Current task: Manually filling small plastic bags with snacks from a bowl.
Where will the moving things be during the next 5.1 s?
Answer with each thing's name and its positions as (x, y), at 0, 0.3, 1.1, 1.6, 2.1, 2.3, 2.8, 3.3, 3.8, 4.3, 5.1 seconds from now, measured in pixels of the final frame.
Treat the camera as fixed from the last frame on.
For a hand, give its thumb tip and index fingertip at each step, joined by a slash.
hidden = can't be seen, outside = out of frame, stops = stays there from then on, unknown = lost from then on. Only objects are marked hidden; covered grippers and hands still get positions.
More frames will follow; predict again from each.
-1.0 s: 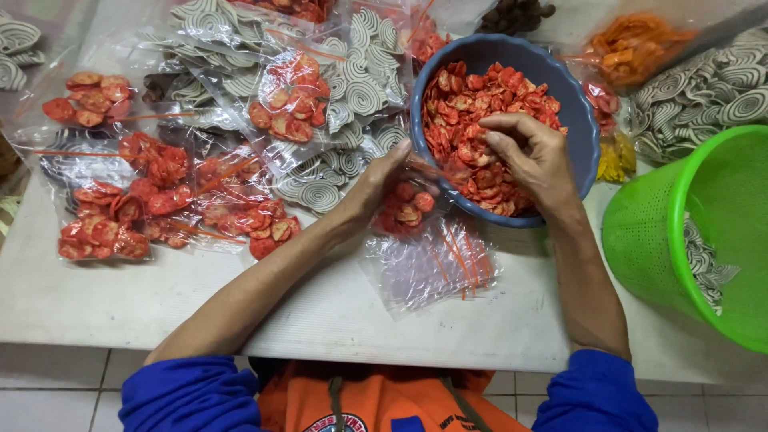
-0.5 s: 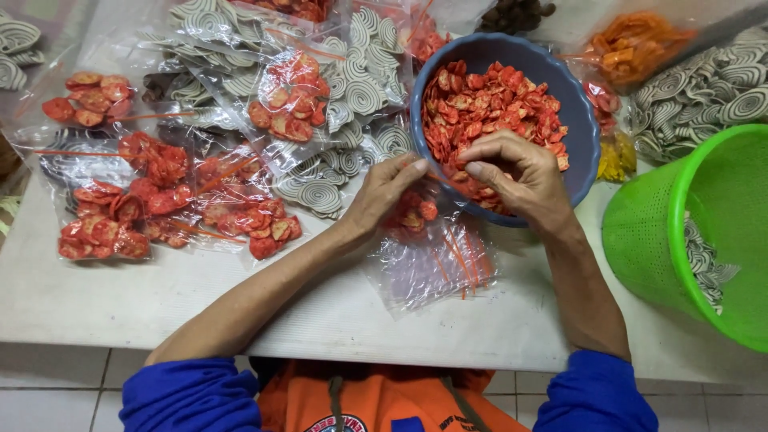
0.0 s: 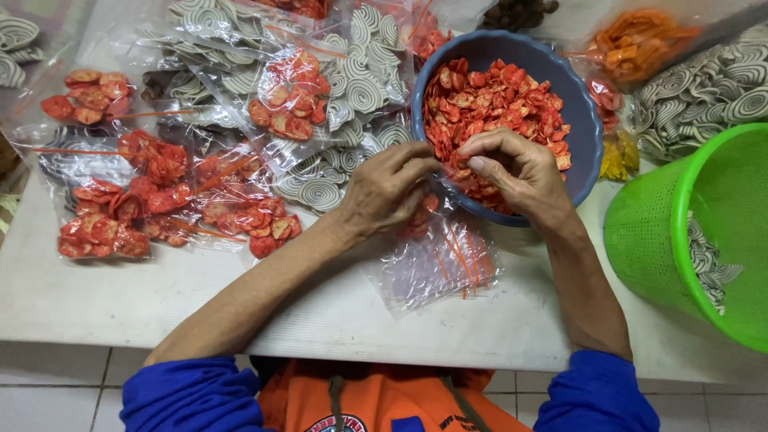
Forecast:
left hand: (426, 177)/(439, 166) (426, 169)/(428, 168) (430, 176)/(433, 174) (436, 180)/(438, 176) (440, 193)/(448, 185) (437, 190)/(445, 182) (441, 191)/(446, 186) (441, 190)/(441, 175) (434, 178)/(439, 174) (434, 176)/(440, 174) (441, 184)/(444, 181)
right hand: (470, 160)/(463, 150) (478, 144)/(471, 136) (458, 174)/(452, 163) (456, 178)/(445, 174) (458, 178)/(448, 171) (457, 179)/(447, 170) (465, 191)/(457, 190) (480, 170)/(461, 172) (490, 166)/(488, 158) (492, 150)/(487, 148) (459, 182)/(456, 181)

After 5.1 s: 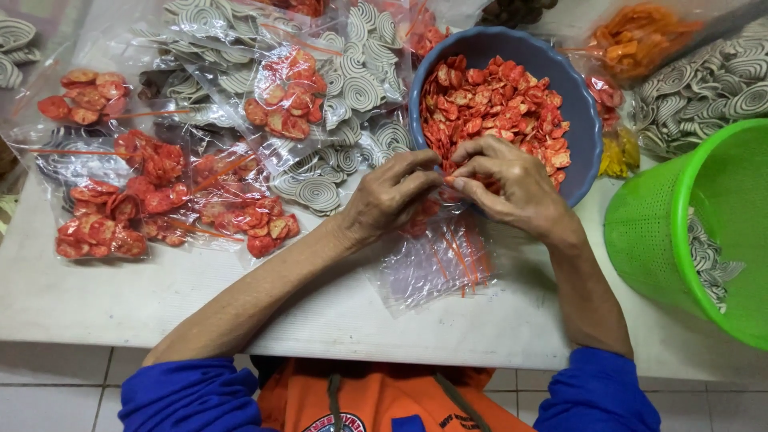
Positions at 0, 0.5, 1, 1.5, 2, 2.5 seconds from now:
right hand: (456, 181)/(454, 180) (452, 175)/(439, 170) (467, 160)/(448, 178) (469, 161)/(446, 175) (470, 167)/(474, 157) (459, 165)/(466, 161)

